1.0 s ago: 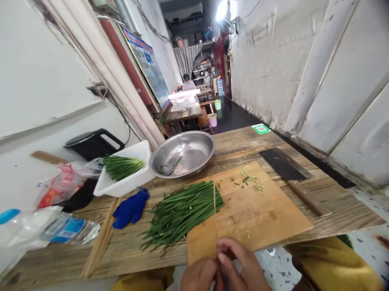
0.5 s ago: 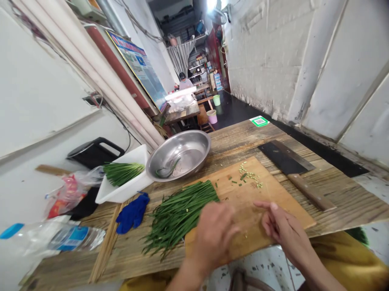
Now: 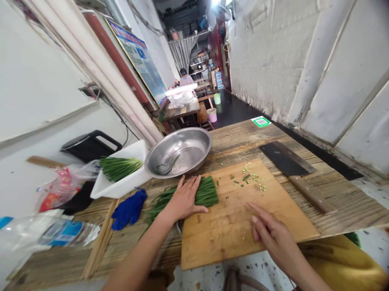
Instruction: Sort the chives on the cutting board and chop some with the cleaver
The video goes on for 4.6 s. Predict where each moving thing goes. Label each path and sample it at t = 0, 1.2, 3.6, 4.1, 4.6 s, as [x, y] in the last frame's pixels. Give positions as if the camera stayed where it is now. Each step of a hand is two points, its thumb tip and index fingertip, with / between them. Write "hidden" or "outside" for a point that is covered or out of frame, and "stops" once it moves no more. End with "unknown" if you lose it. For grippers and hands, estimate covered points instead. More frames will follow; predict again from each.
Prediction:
large bunch of green chives: [185, 199] [188, 198] [163, 126] [166, 155] [168, 140]
thin bamboo skewer: [270, 229] [254, 223] [252, 222] stops
left hand: [208, 212]/[201, 177] [170, 215]/[176, 180] [149, 131]/[147, 131] [161, 140]/[159, 142] [157, 133]/[156, 134]
right hand: [254, 218]/[247, 204] [249, 226]/[244, 213] [251, 228]/[242, 215] unknown

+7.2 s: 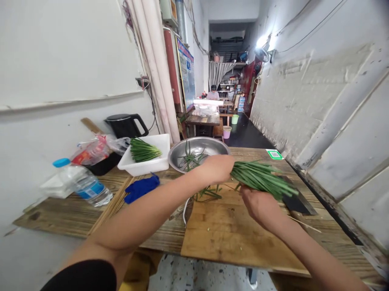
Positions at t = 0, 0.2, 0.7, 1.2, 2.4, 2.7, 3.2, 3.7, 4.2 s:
large bunch of green chives: [249, 175] [228, 202] [214, 206] [213, 207] [213, 207] [213, 207] [217, 207] [214, 192] [206, 191]
thin bamboo skewer: [277, 209] [264, 228] [256, 242] [255, 241] [254, 242] [254, 242] [268, 253] [309, 263] [292, 258]
small clump of chive scraps: [208, 194] [208, 194] [208, 194] [202, 191] [203, 163] stops
left hand: [227, 172]/[228, 172] [210, 200]/[212, 200] [196, 218]/[202, 196] [195, 194]/[198, 192] [197, 165]/[195, 167] [197, 162]/[198, 152] [214, 223]/[221, 202] [210, 198]/[217, 185] [230, 213]/[230, 216]
right hand: [246, 198]/[241, 196] [238, 221]/[241, 229] [229, 228]/[223, 226] [229, 230]/[223, 226] [228, 230]/[223, 228] [229, 232]/[223, 229] [244, 248]/[235, 234] [280, 236]/[278, 236] [280, 243]/[273, 231]

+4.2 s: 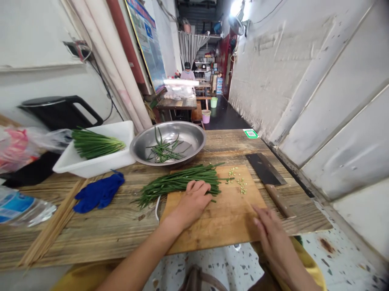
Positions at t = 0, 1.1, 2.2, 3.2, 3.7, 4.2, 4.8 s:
thin bamboo skewer: [266, 228] [230, 220] [231, 218] [229, 214] stops
single chive stalk: [188, 202] [181, 207] [182, 204] [185, 222] [202, 225] stops
left hand: [209, 199]/[209, 202] [216, 194]/[216, 196] [216, 196]/[217, 197] [222, 206]/[227, 207] [207, 195]/[208, 198] [212, 193]/[212, 198] [207, 199]/[211, 199]
right hand: [256, 218]/[250, 208] [229, 219]/[221, 209] [230, 218]/[221, 209] [231, 215]/[221, 216] [232, 215]/[227, 223] [229, 216]/[232, 231] [229, 215]/[231, 230]

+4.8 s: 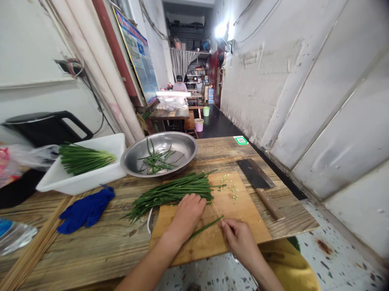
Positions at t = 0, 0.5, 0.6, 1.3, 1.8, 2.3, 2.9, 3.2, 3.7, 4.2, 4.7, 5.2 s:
single chive stalk: [195, 234] [193, 234] [193, 235] [193, 234] [195, 233] [196, 234] [196, 233] [196, 233] [196, 233] [196, 234] [196, 233] [210, 225]
single chive stalk: hidden hidden hidden hidden [186, 202] [187, 203] [186, 203] [187, 203] [187, 202] [187, 203] [187, 203] [200, 212]
left hand: [200, 207]/[204, 208] [199, 205]/[200, 208] [200, 205]/[200, 208] [203, 205]/[203, 209] [205, 201]/[209, 202] [206, 201]/[209, 202] [207, 201]/[210, 202] [207, 201]/[209, 202] [207, 200]/[209, 202] [207, 201]/[210, 203] [207, 201]/[210, 203] [216, 210]/[219, 214]

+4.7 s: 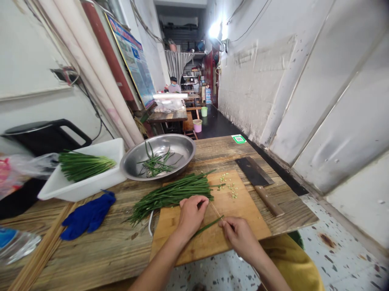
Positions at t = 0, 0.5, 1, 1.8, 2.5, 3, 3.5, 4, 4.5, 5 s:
single chive stalk: [197, 233] [210, 224] [196, 237] stops
single chive stalk: [187, 204] [200, 212] [205, 219] [206, 220] stops
left hand: [207, 201]/[210, 203] [216, 209]/[219, 212] [204, 203]/[206, 206] [207, 200]/[210, 201] [208, 200]/[212, 199] stops

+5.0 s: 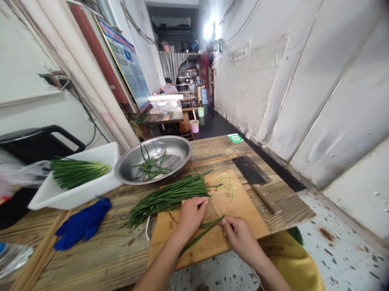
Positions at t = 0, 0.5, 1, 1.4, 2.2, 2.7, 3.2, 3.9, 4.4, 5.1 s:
single chive stalk: [193, 240] [194, 240] [212, 230] [193, 240] stops
single chive stalk: [202, 225] [203, 225] [200, 230] [198, 234] [198, 234] [198, 233] [195, 236] [197, 234] stops
single chive stalk: [173, 218] [174, 222] [186, 214] [196, 221] [199, 221] [197, 221] [197, 222] [196, 222] [201, 221] [201, 221]
left hand: [206, 201]/[211, 200] [208, 203]/[212, 201] [219, 218]/[225, 221] [199, 201]/[202, 202] [205, 196]/[207, 200] [208, 198]/[208, 198] [208, 196]/[209, 197] [204, 192]/[205, 195] [209, 200]/[210, 199] [209, 199]/[210, 198]

